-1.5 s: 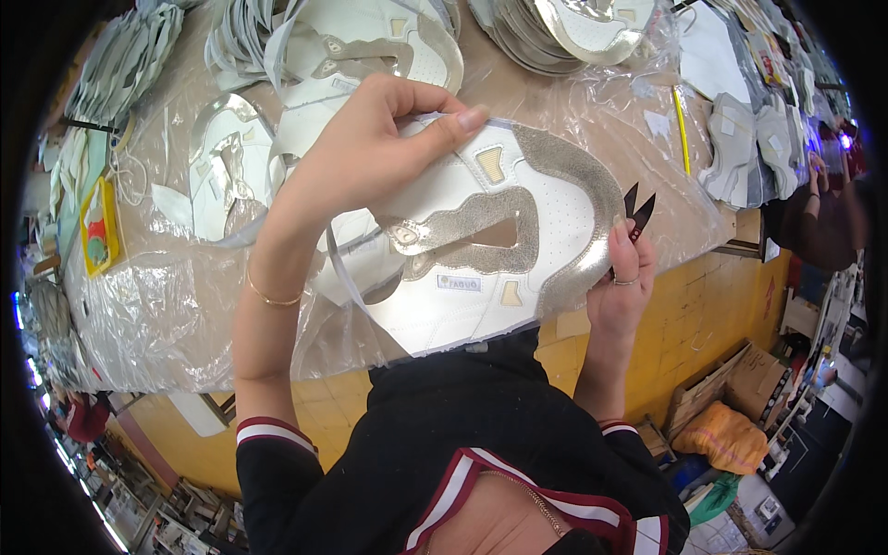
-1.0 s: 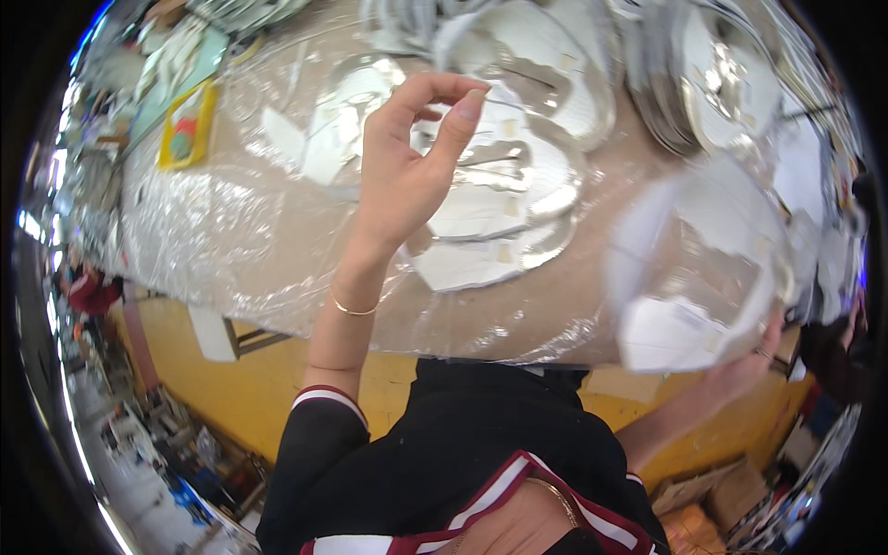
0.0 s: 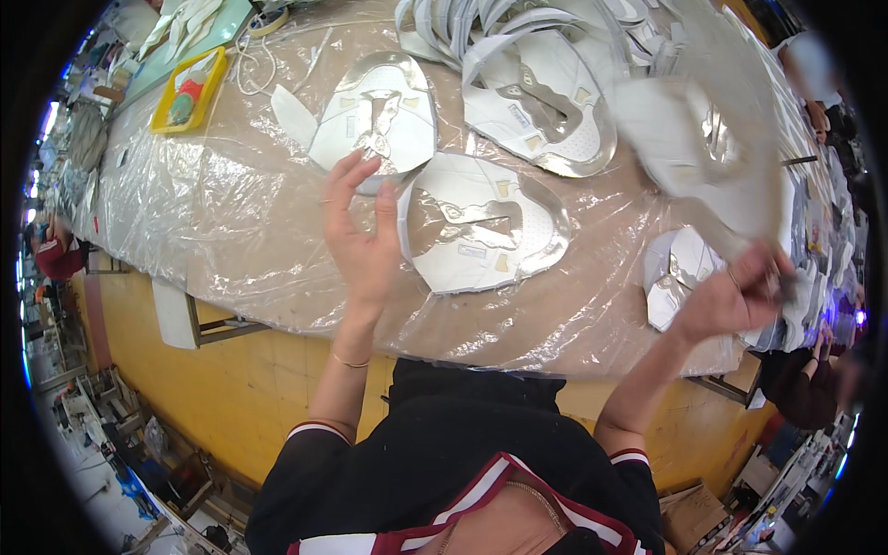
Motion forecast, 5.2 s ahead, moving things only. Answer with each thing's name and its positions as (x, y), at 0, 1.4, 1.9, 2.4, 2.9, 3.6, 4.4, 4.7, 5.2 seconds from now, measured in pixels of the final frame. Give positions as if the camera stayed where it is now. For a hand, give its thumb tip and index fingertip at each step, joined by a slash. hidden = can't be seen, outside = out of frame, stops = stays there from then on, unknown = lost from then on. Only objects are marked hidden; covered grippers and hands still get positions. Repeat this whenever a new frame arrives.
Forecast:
white and gold shoe upper: (703, 150) (487, 278) (485, 262) (485, 279) (483, 276) (487, 280) (490, 289) stops
black and red thread snips: (784, 287) (626, 300) (648, 305) (623, 290) (631, 292) (617, 306) (617, 303) (609, 305) (607, 305)
left hand: (391, 186)/(378, 164) (495, 229)/(548, 225) (495, 236)/(534, 247) (516, 266)/(530, 284) (512, 262)/(524, 277) (506, 266)/(530, 274) (519, 286)/(539, 291) stops
right hand: (747, 240)/(760, 243) (597, 314)/(596, 281) (631, 314)/(649, 270) (612, 305)/(626, 268) (624, 305)/(635, 272) (608, 315)/(599, 285) (609, 316)/(606, 279) (600, 317)/(598, 284) (601, 315)/(598, 288)

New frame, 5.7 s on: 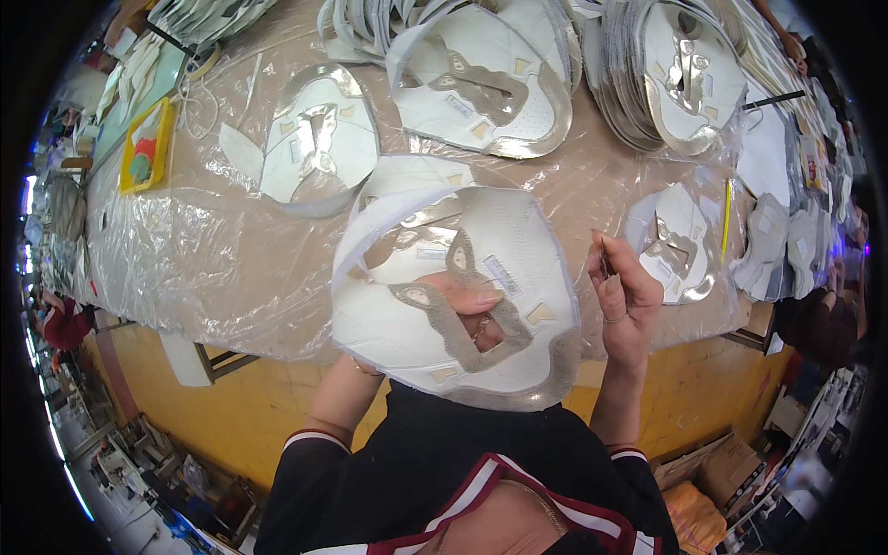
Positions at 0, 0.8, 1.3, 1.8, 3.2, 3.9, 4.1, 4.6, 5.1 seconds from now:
white and gold shoe upper: (461, 296) (470, 299) (470, 300) (478, 303) (479, 313) (465, 290) (475, 280) (494, 292) (495, 292)
black and red thread snips: (605, 264) (596, 223) (596, 228) (582, 225) (591, 259) (556, 234) (533, 254) (520, 282) (535, 281)
left hand: (491, 288)/(505, 300) (509, 312)/(498, 303) (514, 310)/(501, 309) (522, 309)/(514, 292) (523, 326)/(519, 282) (463, 248)/(432, 225) (458, 255)/(449, 226) (481, 290)/(472, 282) (483, 291)/(478, 280)
right hand: (597, 278)/(591, 236) (599, 238)/(598, 202) (596, 239)/(595, 210) (588, 238)/(584, 204) (591, 266)/(577, 247) (540, 249)/(548, 216) (527, 267)/(534, 229) (516, 302)/(522, 262) (533, 297)/(536, 268)

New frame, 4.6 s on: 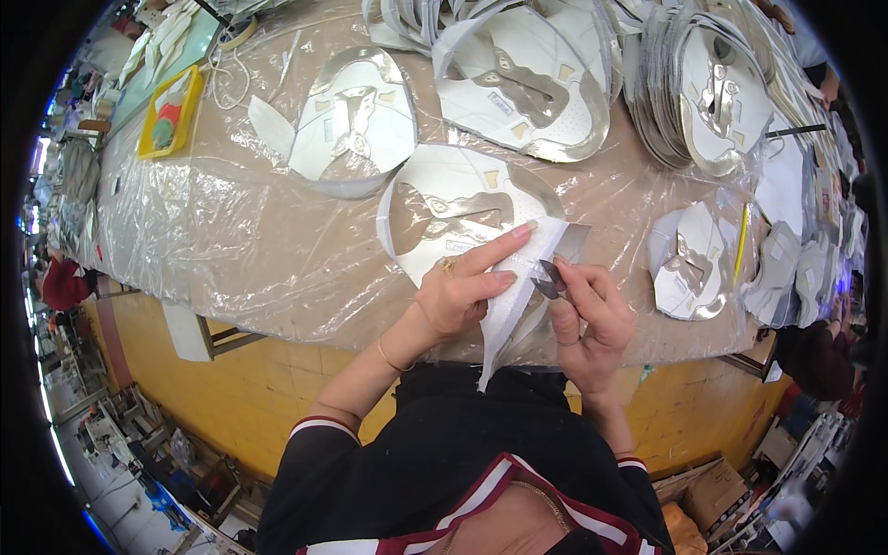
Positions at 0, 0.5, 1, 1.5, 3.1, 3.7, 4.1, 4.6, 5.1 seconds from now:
white and gold shoe upper: (524, 289) (526, 289) (520, 282) (530, 295) (549, 299) (529, 272) (529, 252) (497, 278) (510, 303)
black and red thread snips: (552, 280) (566, 281) (554, 259) (562, 254) (598, 257) (603, 301) (650, 290) (591, 315) (582, 308)
left hand: (510, 286)/(506, 276) (513, 287)/(512, 275) (520, 260)/(501, 241) (527, 268)/(519, 262) (539, 278)/(544, 212) (490, 255)/(466, 201) (439, 229)/(469, 205) (521, 277)/(521, 283) (507, 311)/(518, 290)
right hand: (546, 300)/(556, 261) (562, 297)/(570, 268) (549, 276)/(563, 238) (553, 269)/(567, 239) (582, 269)/(595, 241) (584, 295)/(595, 278) (611, 288)/(609, 280) (573, 297)/(582, 280) (575, 302)/(580, 290)

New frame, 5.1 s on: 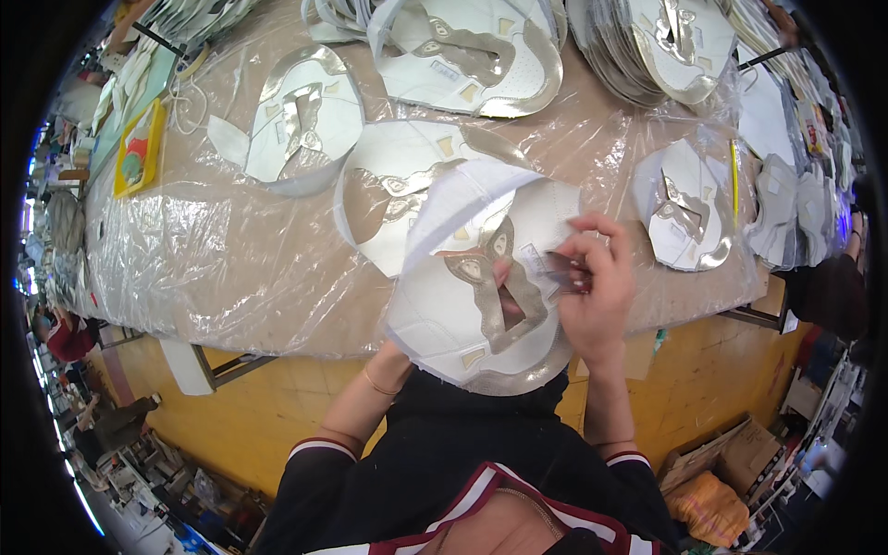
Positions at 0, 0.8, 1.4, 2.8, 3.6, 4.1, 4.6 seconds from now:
white and gold shoe upper: (488, 277) (477, 281) (477, 282) (460, 265) (517, 214) (527, 211) (469, 177)
black and red thread snips: (570, 269) (568, 282) (563, 282) (626, 277) (672, 267) (680, 265) (637, 262)
left hand: (486, 286)/(496, 262) (480, 289)/(481, 254) (489, 285)/(485, 259) (476, 233)/(498, 253) (385, 226)/(479, 221) (486, 277)/(491, 244) (509, 308)/(507, 246)
right hand: (562, 264)/(564, 249) (554, 295)/(571, 263) (549, 293)/(565, 264) (590, 267)/(576, 255) (638, 246)/(624, 242) (648, 245)/(635, 237) (584, 256)/(589, 224)

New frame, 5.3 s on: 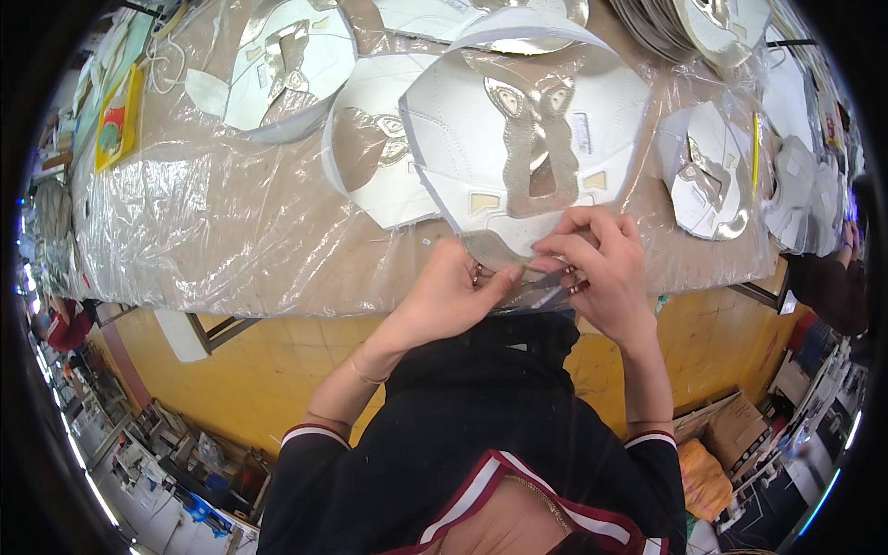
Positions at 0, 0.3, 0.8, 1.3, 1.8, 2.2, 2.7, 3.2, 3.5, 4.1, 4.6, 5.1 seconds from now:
white and gold shoe upper: (530, 146) (521, 152) (522, 140) (462, 118) (461, 132) (467, 134) (471, 149) (467, 153) (457, 145) (521, 198) (524, 254) (509, 272)
black and red thread snips: (559, 282) (566, 279) (634, 267) (631, 236) (555, 240) (561, 232) (551, 249) (587, 227) (577, 228) (633, 283) (630, 236) (580, 241)
left hand: (520, 268)/(526, 253) (513, 277)/(520, 257) (530, 264)/(533, 221) (483, 211)/(493, 175) (501, 229)/(515, 189) (484, 222)/(515, 182) (474, 221)/(514, 190) (487, 232)/(512, 190) (474, 234)/(500, 189) (499, 278)/(529, 247) (508, 270)/(504, 224) (517, 276)/(518, 241)
right hand: (559, 267)/(547, 247) (556, 266)/(559, 255) (596, 235)/(598, 222) (601, 230)/(645, 180) (538, 257)/(561, 224) (547, 247)/(570, 219) (531, 263)/(558, 232) (565, 240)/(595, 213) (560, 241)/(584, 213) (576, 248)/(612, 219) (578, 240)/(609, 197) (567, 262)/(573, 210)

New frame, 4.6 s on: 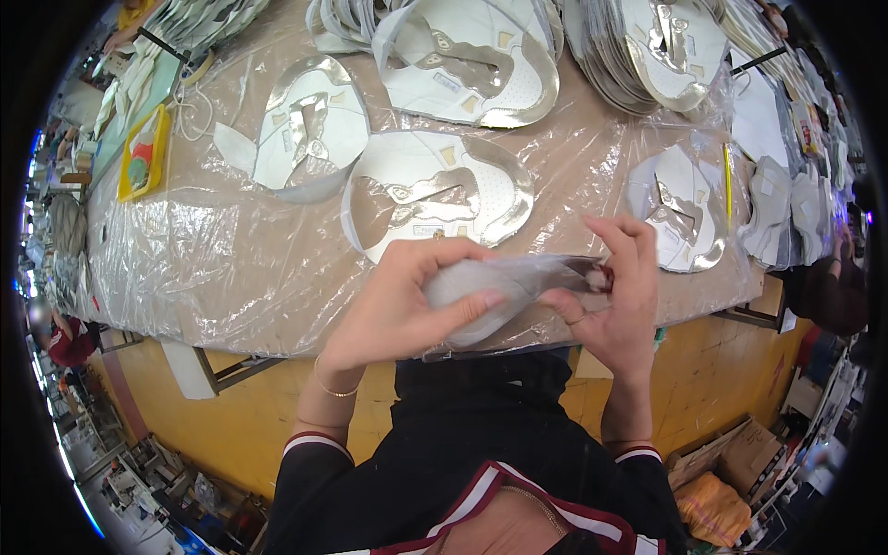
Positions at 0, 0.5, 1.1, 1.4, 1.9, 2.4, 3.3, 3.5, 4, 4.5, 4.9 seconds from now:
white and gold shoe upper: (506, 296) (496, 311) (495, 314) (498, 317) (505, 321) (554, 302) (525, 212) (535, 214) (529, 218) stops
black and red thread snips: (594, 275) (553, 283) (570, 286) (558, 294) (550, 290) (541, 292) (527, 295) (546, 290) (562, 296) (567, 297) (548, 288)
left hand: (494, 308)/(490, 273) (501, 313)/(503, 287) (501, 316)/(507, 288) (501, 321)/(507, 298) (520, 326)/(515, 298) (510, 354)/(527, 328) (471, 282)/(491, 268) (491, 285)/(514, 266) (502, 291)/(518, 274) (505, 294)/(521, 281) (496, 300)/(511, 286)
right hand: (550, 282)/(575, 245) (545, 302)/(545, 258) (553, 300)/(559, 264) (549, 312)/(550, 273) (539, 307)/(540, 269) (563, 328)/(571, 303) (512, 309)/(518, 270) (533, 296)/(538, 269) (541, 299)/(539, 278) (546, 300)/(546, 282) (535, 313)/(543, 275)

